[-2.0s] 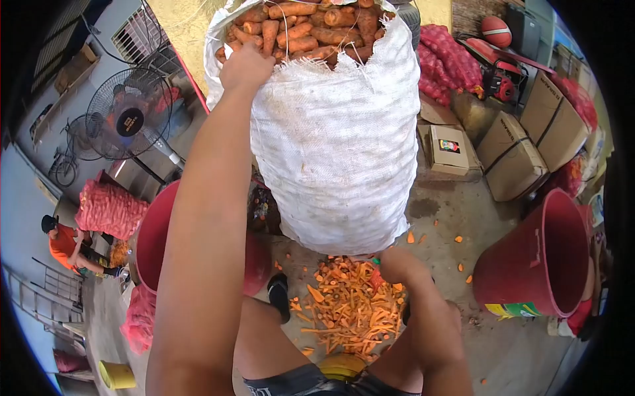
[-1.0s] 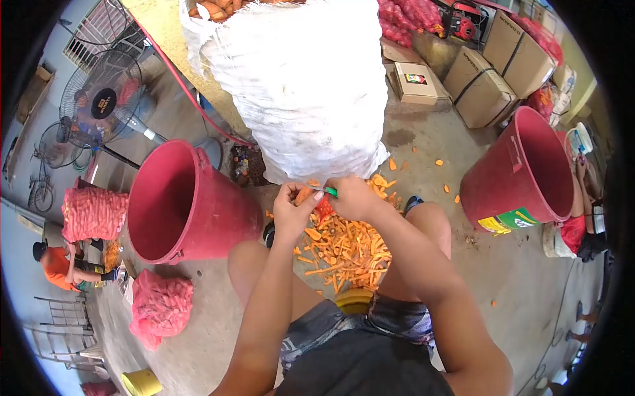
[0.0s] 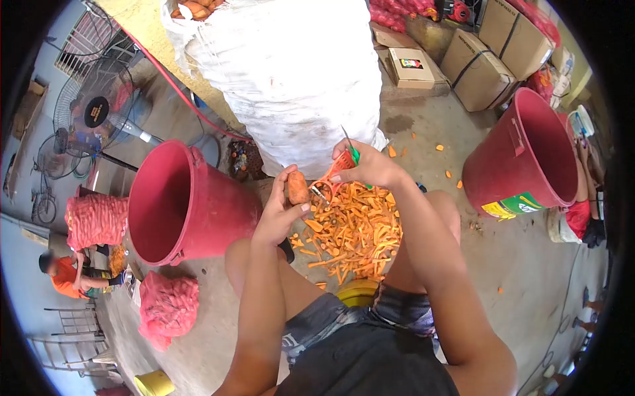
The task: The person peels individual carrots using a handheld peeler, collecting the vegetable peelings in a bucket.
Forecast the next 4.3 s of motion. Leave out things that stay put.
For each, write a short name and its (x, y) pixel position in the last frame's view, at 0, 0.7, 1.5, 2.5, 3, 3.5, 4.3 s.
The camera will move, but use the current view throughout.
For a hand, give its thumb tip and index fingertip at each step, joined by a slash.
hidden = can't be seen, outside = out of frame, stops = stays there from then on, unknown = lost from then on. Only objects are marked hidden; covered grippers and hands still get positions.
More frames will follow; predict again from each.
orange peeler: (333, 174) (330, 171) (334, 160) (329, 171) (329, 172) (330, 174) (333, 164)
short carrot: (297, 188) (315, 201) (308, 199) (312, 196) (313, 194) (312, 196) (303, 191)
left hand: (310, 205)/(297, 171) (319, 219)/(310, 185) (307, 218)/(304, 180) (314, 212)/(308, 181) (316, 209)/(309, 178) (314, 212)/(310, 180) (307, 206)/(302, 176)
right hand: (334, 179)/(337, 160) (329, 171)/(330, 156) (333, 162)/(335, 147) (330, 175)/(329, 156) (329, 178)/(329, 158) (329, 180)/(331, 161) (332, 171)/(336, 154)

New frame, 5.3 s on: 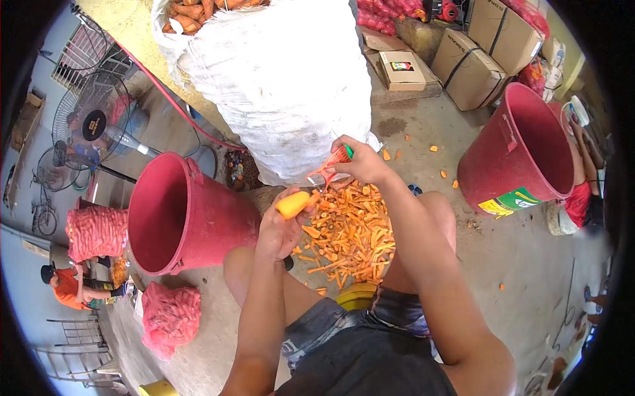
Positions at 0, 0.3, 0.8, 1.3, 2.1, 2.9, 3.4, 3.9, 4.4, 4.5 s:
green-handled knife: (348, 150) (315, 189) (325, 188) (311, 190) (344, 149) (364, 129) (355, 132) (354, 135) (349, 140) (346, 145)
orange peeler: (330, 165) (312, 204) (328, 202) (310, 203) (314, 170) (344, 142) (343, 143) (344, 146) (340, 155) (337, 160)
left hand: (279, 210)/(296, 188) (299, 198)/(299, 196) (299, 210)/(296, 200) (298, 193)/(287, 188) (291, 178)/(296, 181) outside outside outside (214, 5)/(206, 10) (235, 8)/(215, 7)
right hand: (329, 173)/(333, 157) (319, 197)/(312, 185) (334, 195)/(330, 187) (317, 197)/(313, 189) (330, 160)/(326, 155) (363, 135)/(360, 125) (361, 137)/(354, 128) (359, 139)/(354, 132) (354, 146)/(349, 137) (350, 150)/(345, 142)

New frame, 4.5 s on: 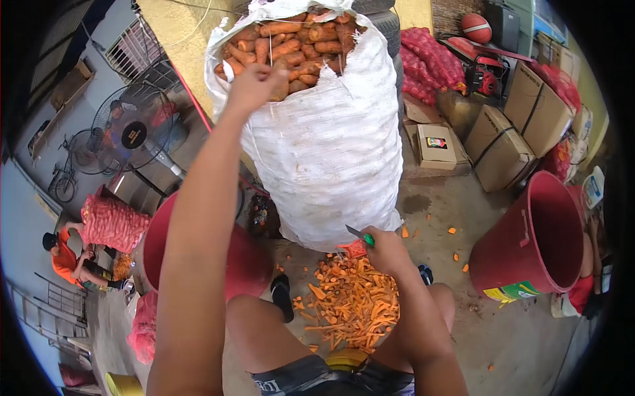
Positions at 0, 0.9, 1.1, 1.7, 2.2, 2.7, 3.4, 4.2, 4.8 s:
green-handled knife: (364, 237) (344, 262) (335, 266) (325, 272) (346, 265) (345, 265) (337, 268) (313, 277) (318, 273)
orange peeler: (353, 249) (334, 275) (326, 280) (323, 283) hidden hidden (323, 283) hidden hidden
long tapered carrot: (279, 79) (317, 261) (310, 269) (305, 278) (312, 284) (310, 282) (295, 280) (296, 275) (291, 273)
left hand: (285, 79)/(266, 70) (319, 269)/(321, 262) (314, 276)/(311, 265) (307, 286)/(305, 263) (312, 301)/(314, 270) (316, 300)/(312, 269) (285, 269)/(300, 265) (286, 268)/(292, 248) (279, 265)/(285, 248)
right hand: (367, 243)/(364, 233) (346, 268)/(343, 259) (337, 274)/(337, 265) (334, 279)/(333, 271) (353, 281)/(357, 277) (352, 277)/(356, 274) (333, 276)/(335, 271) (298, 305)/(318, 278) (301, 291)/(320, 283)

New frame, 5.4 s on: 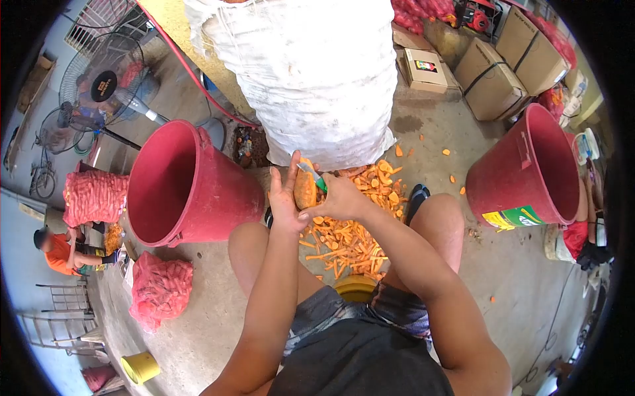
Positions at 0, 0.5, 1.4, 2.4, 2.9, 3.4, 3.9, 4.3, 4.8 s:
green-handled knife: (317, 179) (315, 194) (311, 201) (354, 154) (347, 168) (348, 163) (335, 180) (345, 173) (359, 155)
orange peeler: hidden hidden hidden (327, 171) (331, 185) (330, 177) (322, 197) (328, 187) (341, 167)
long tapered carrot: (305, 184) (296, 180) (298, 178) (294, 185) (315, 194) (310, 200) (306, 191) (313, 189) (315, 203)
left hand: (271, 169)/(299, 154) (264, 172)/(286, 155) (256, 167)/(288, 153) (278, 167)/(284, 154) (309, 176)/(319, 169) (304, 182)/(313, 173) (298, 173)/(313, 171) (304, 176)/(318, 168) (312, 181)/(326, 172)
right hand: (304, 219)/(326, 188) (299, 205)/(321, 194) (300, 216)/(325, 203) (336, 172)/(336, 160) (333, 190)/(333, 167) (332, 177)/(337, 158) (322, 200)/(324, 175) (325, 198)/(328, 176) (339, 174)/(344, 156)

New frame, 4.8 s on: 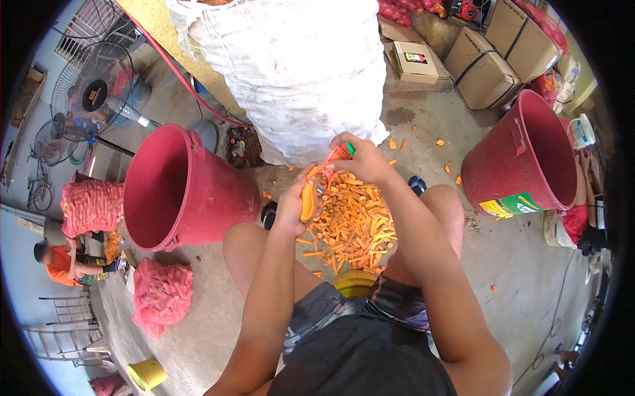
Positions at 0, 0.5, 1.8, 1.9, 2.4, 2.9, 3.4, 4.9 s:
green-handled knife: (349, 148) (331, 167) (356, 137) (356, 143) (349, 147) (348, 145) (343, 162) (332, 178)
orange peeler: (331, 161) (318, 183) (338, 156) (335, 157) (334, 165) (333, 163) (329, 177) (330, 196)
long tapered carrot: (308, 199) (303, 190) (306, 205) (303, 200) (311, 203) (311, 204) (309, 200) (298, 185)
left hand: (303, 177)/(316, 167) (294, 170)/(312, 168) (302, 180)/(316, 179) (298, 179)/(312, 178) (304, 178)/(318, 182) (305, 179)/(320, 187) (302, 180)/(319, 187) (309, 187)/(293, 184)
right hand: (330, 169)/(334, 150) (318, 191)/(319, 166) (338, 159)/(346, 139) (337, 163)/(345, 143) (334, 170)/(339, 150) (335, 165)/(339, 142) (330, 181)/(332, 158) (341, 189)/(339, 180)

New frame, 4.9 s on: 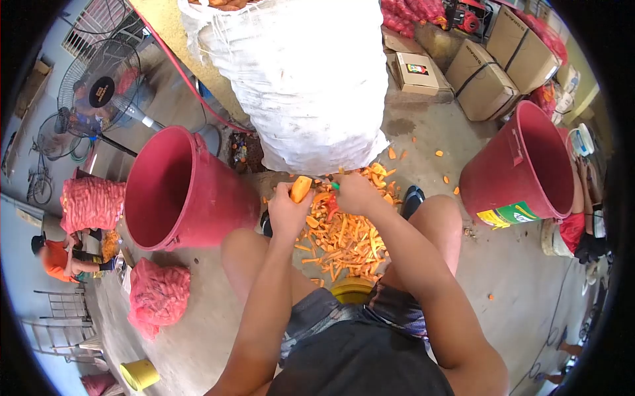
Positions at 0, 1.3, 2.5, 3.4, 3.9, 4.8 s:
green-handled knife: (332, 184) (380, 155) (372, 153) (342, 153) (343, 170) (320, 187)
orange peeler: (330, 202) (379, 173) (373, 167) (331, 173) (336, 186) (325, 201)
thick carrot: hidden hidden outside (270, 143) (304, 180) (308, 175)
left hand: (310, 192)/(295, 189) (273, 1)/outside (229, 1)/outside (256, 140)/(257, 135) (292, 165)/(301, 163) (321, 193)/(308, 165)
right hand: (341, 196)/(340, 186) (390, 163)/(379, 153) (385, 158)/(373, 152) (348, 165)/(341, 154) (347, 177)/(341, 166) (331, 191)/(332, 181)

